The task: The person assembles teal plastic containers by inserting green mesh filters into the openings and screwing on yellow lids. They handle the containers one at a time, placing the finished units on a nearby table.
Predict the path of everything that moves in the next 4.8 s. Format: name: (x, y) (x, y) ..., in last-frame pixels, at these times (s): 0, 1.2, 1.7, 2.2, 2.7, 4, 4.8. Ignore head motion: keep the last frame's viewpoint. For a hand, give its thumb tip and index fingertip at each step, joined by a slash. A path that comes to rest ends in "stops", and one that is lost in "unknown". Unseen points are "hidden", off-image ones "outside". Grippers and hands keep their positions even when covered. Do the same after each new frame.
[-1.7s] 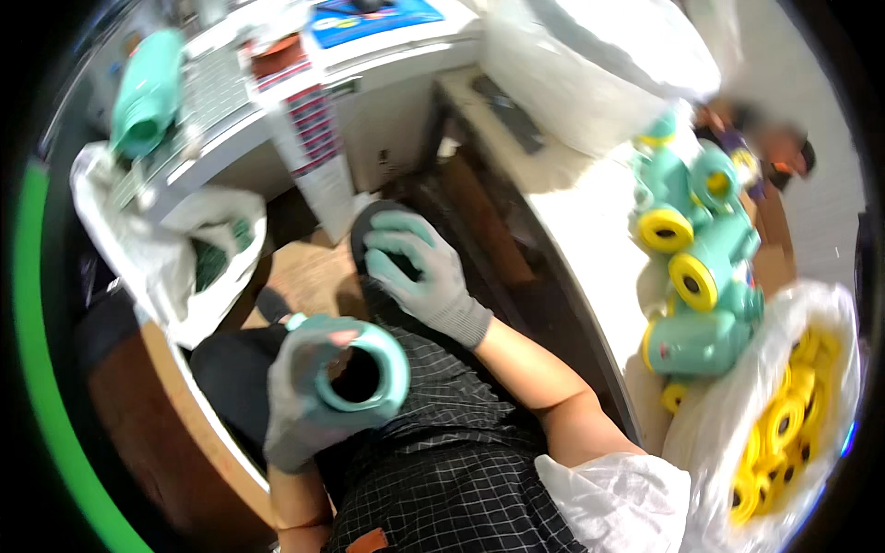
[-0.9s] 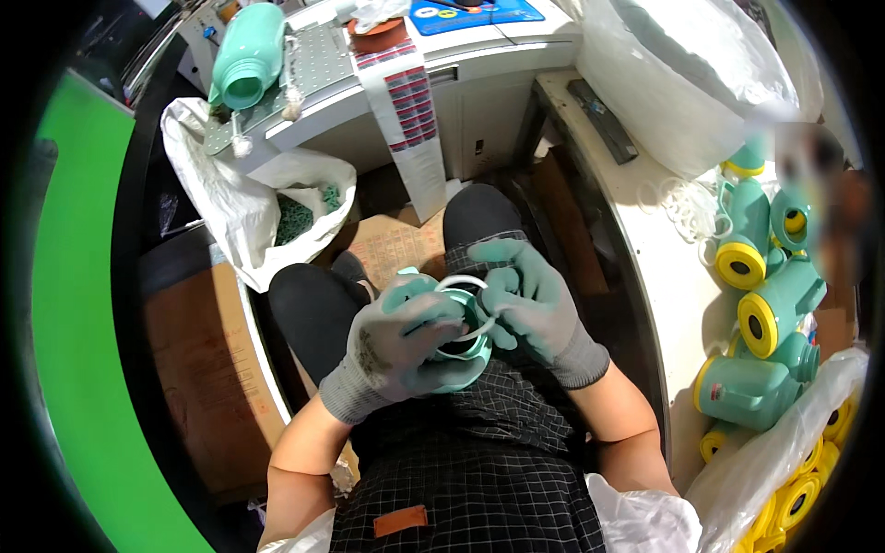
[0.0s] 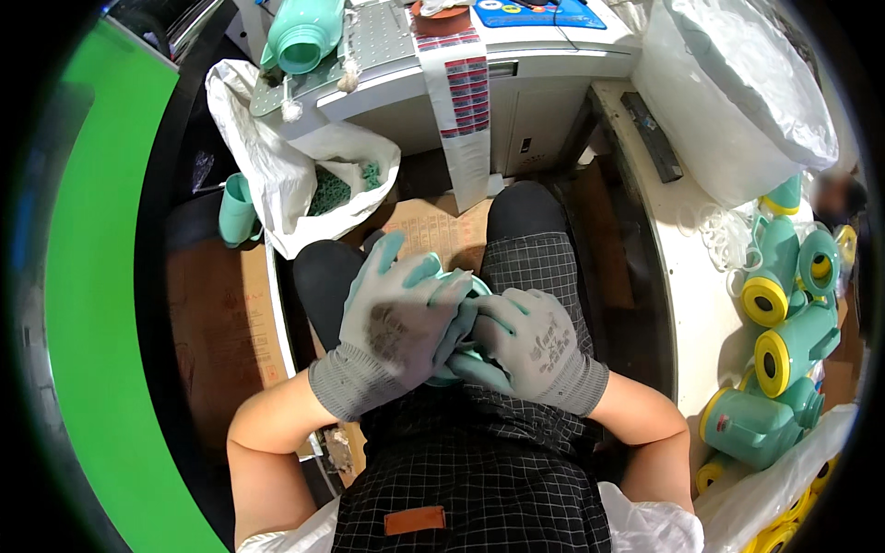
teal plastic jug: (449, 325) (522, 364) (622, 246) (602, 246) (596, 272) (589, 89) (303, 18)
teal plastic jug: (306, 29) (306, 29) (306, 29) (306, 29) (306, 29) (287, 22) (394, 324)
small red barcode sticker: hidden hidden hidden (452, 152) (560, 232) (555, 20) hidden
left hand: (455, 323)/(474, 277) (526, 320)/(522, 264) (452, 157)/(435, 138) (446, 163)/(437, 150) (541, 226)/(544, 219) (320, 73)/(333, 34) (448, 320)/(416, 250)
right hand: (460, 364)/(474, 332) (602, 387)/(598, 338) (623, 342)/(683, 302) (588, 349)/(655, 304) (569, 368)/(636, 337) (610, 210)/(685, 157) (325, 69)/(288, 47)

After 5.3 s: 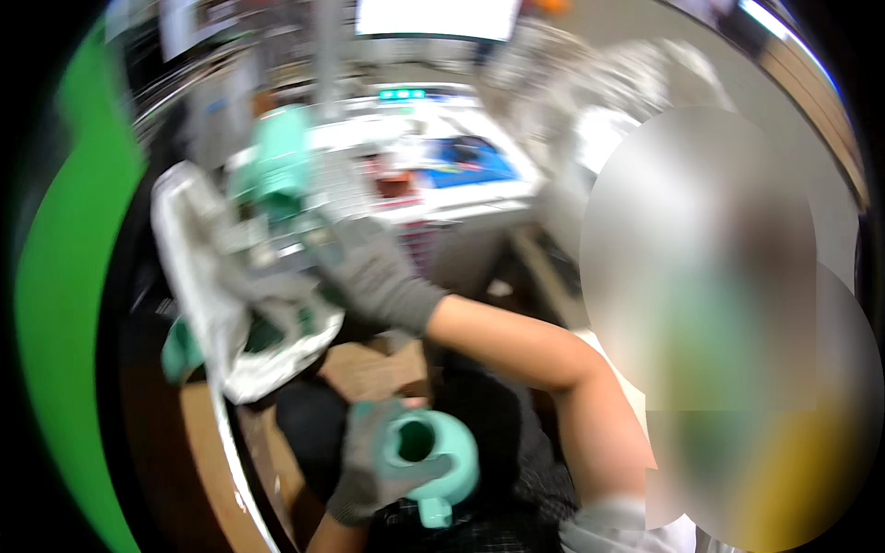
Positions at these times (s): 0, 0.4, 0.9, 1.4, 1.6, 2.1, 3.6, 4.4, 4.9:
teal plastic jug: (434, 459) (473, 471) (487, 469) (447, 470) (393, 429) (412, 401) (449, 445) (437, 436) (473, 456)
yellow screw lid: hidden hidden (787, 454) (766, 301) (584, 383) (529, 425) (553, 412) (529, 401) (567, 441)
left hand: (452, 461)/(419, 408) (455, 460)/(431, 383) (472, 448)/(462, 384) (407, 444)/(392, 380) (295, 413)/(289, 379) (349, 434)/(341, 411) (332, 463)/(349, 438) (312, 448)/(326, 431) (341, 442)/(354, 428)
right hand: (335, 282)/(310, 234) (674, 312)/(701, 271) (766, 459)/(773, 452) (727, 291)/(747, 265) (567, 359)/(565, 349) (506, 434)/(513, 416) (539, 432)/(530, 397) (636, 403)/(571, 348) (635, 365)/(571, 314)

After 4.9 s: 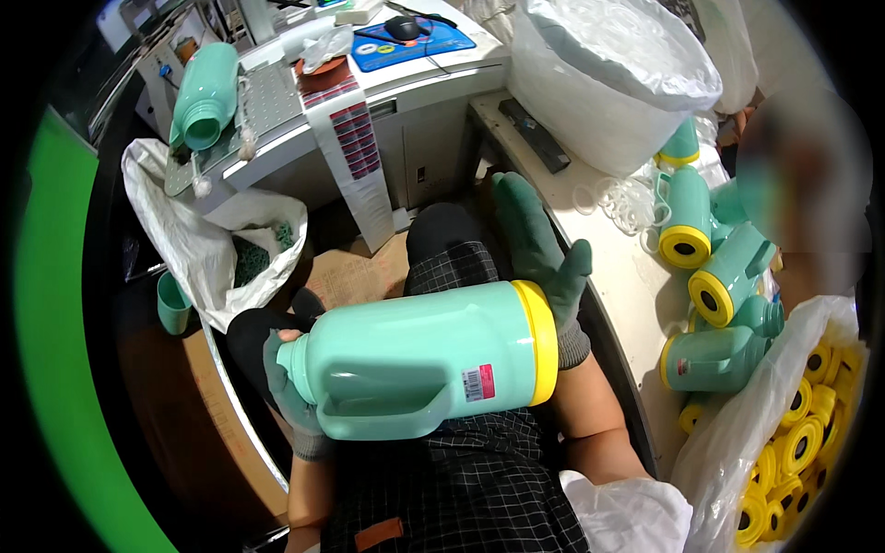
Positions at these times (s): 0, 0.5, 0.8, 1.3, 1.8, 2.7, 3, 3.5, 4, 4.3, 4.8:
teal plastic jug: (412, 359) (417, 363) (495, 330) (752, 184) (711, 166) stops
teal plastic jug: (174, 303) (174, 303) (174, 303) (174, 303) (174, 303) (180, 388) (186, 387) (337, 376) (356, 370) (361, 384) (298, 424)
yellow screw lid: (536, 343) (524, 350) (584, 286) (737, 207) (682, 138) stops
small teal plastic sprue: hidden hidden hidden hidden hidden hidden hidden (410, 341) (340, 294) (305, 268) (257, 230)
left hand: (279, 351)/(294, 335) (281, 354)/(290, 325) (344, 345)/(329, 309) (398, 368)/(389, 312) (263, 333)/(241, 319) (180, 385)/(178, 381) (186, 442)/(176, 440) (297, 403)/(245, 376) (467, 395)/(449, 301) (482, 406)/(494, 315) (424, 456)/(409, 376)
right hand: (605, 247)/(520, 180) (593, 266)/(542, 222) (573, 303)/(552, 292) (742, 226)/(729, 220) (503, 259)/(508, 237) (473, 251)/(474, 234) (404, 300)/(398, 270) (383, 374)/(407, 276) (467, 386)/(456, 366) (489, 393)/(493, 377) (263, 247)/(267, 192)

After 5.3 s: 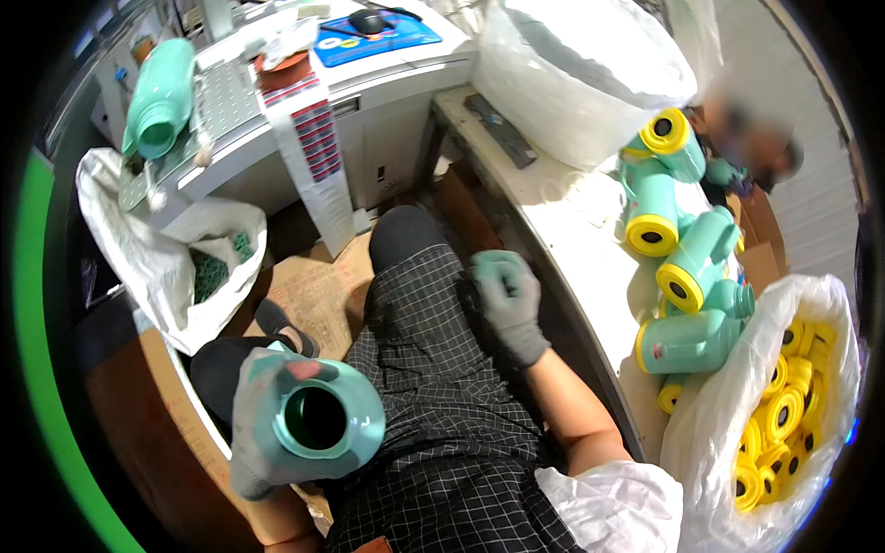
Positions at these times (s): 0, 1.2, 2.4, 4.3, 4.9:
teal plastic jug: (326, 419) (334, 392) (369, 413) (473, 236) (471, 239)
left hand: (359, 452)/(314, 368) (398, 419)/(373, 399) (348, 387)/(347, 368) (306, 152)/(275, 132) (305, 143)/(296, 134)
right hand: (475, 273)/(475, 267) (401, 417)/(391, 394) (386, 431)/(389, 407) (519, 323)/(552, 274) (514, 327)/(548, 277)

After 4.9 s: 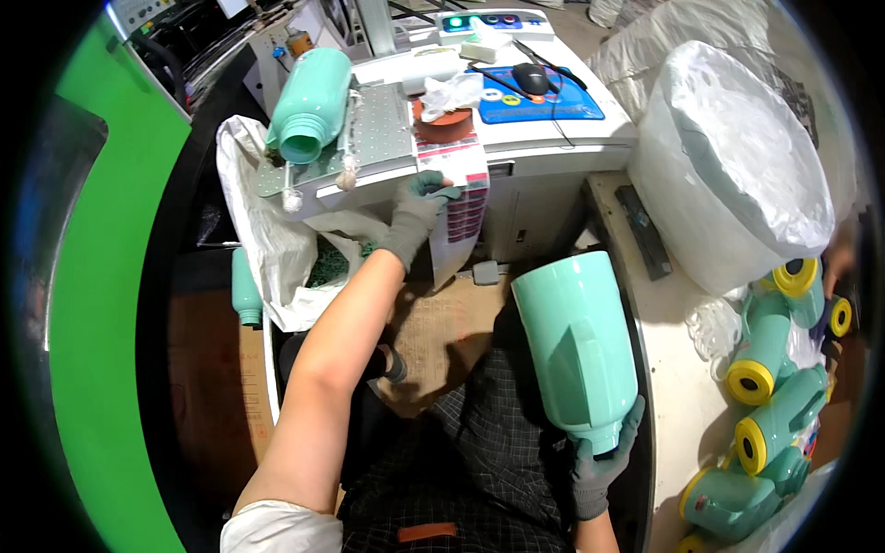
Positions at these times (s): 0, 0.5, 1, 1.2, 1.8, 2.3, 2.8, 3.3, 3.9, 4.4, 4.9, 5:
teal plastic jug: (311, 102) (311, 102) (311, 102) (311, 102) (276, 271) (343, 438) (395, 450) (422, 431) (420, 439) (416, 447) (369, 388) (398, 386)
teal plastic jug: (578, 346) (572, 360) (560, 357) (585, 338) (446, 116) (301, 97) (310, 106) stops
small red barcode sticker: hidden hidden hidden hidden hidden hidden hidden hidden hidden hidden (409, 404) (433, 397)
small red barcode sticker: (454, 182) (539, 325) (530, 319) (581, 286) (390, 74) hidden hidden hidden hidden hidden hidden hidden
left hand: (453, 193)/(446, 181) (520, 322)/(527, 318) (483, 332)/(467, 323) (400, 260)/(362, 223) (305, 345)/(259, 319) (388, 449)/(350, 392) (372, 443)/(368, 380) (400, 392)/(401, 344) (402, 393)/(401, 341) (393, 410)/(387, 342) (276, 374)/(291, 356) (301, 375)/(316, 359)
right hand: (584, 437)/(637, 399) (558, 448)/(624, 411) (546, 448)/(619, 409) (589, 425)/(649, 388) (489, 202)/(541, 128) (317, 153)/(296, 117) (361, 254)/(334, 202) unknown

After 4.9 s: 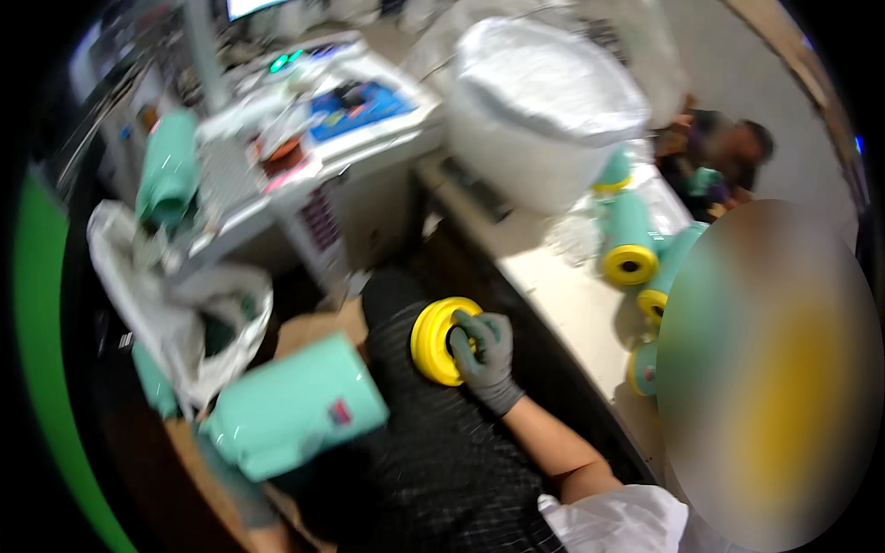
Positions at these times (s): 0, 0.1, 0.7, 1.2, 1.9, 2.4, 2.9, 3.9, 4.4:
teal plastic jug: (297, 409) (319, 393) (354, 394) (351, 409) (664, 180) (628, 179) (628, 179) (628, 179) hidden
teal plastic jug: (155, 379) (155, 379) (155, 379) (155, 379) (155, 379) (155, 379) (155, 379) (156, 419) (305, 435)
yellow screw lid: (447, 340) (435, 348) (422, 325) (423, 351) (623, 235) (614, 210) (614, 210) (614, 210) hidden
small red barcode sticker: (339, 412) (355, 393) (363, 369) (369, 376) hidden hidden hidden hidden hidden
left hand: (213, 432)/(218, 411) (234, 423)/(241, 404) (284, 426)/(298, 402) (276, 440)/(293, 421) (363, 422)/(328, 373) (330, 407)/(287, 386) (183, 412)/(184, 420) (156, 451)/(154, 450) (360, 447)/(323, 432)
right hand: (455, 339)/(461, 313) (433, 368)/(440, 328) (436, 366)/(434, 312) (445, 376)/(427, 333) (660, 235)/(646, 218) (515, 248)/(510, 235) (452, 287)/(454, 269) (430, 295)/(436, 273) (380, 470)/(350, 366)

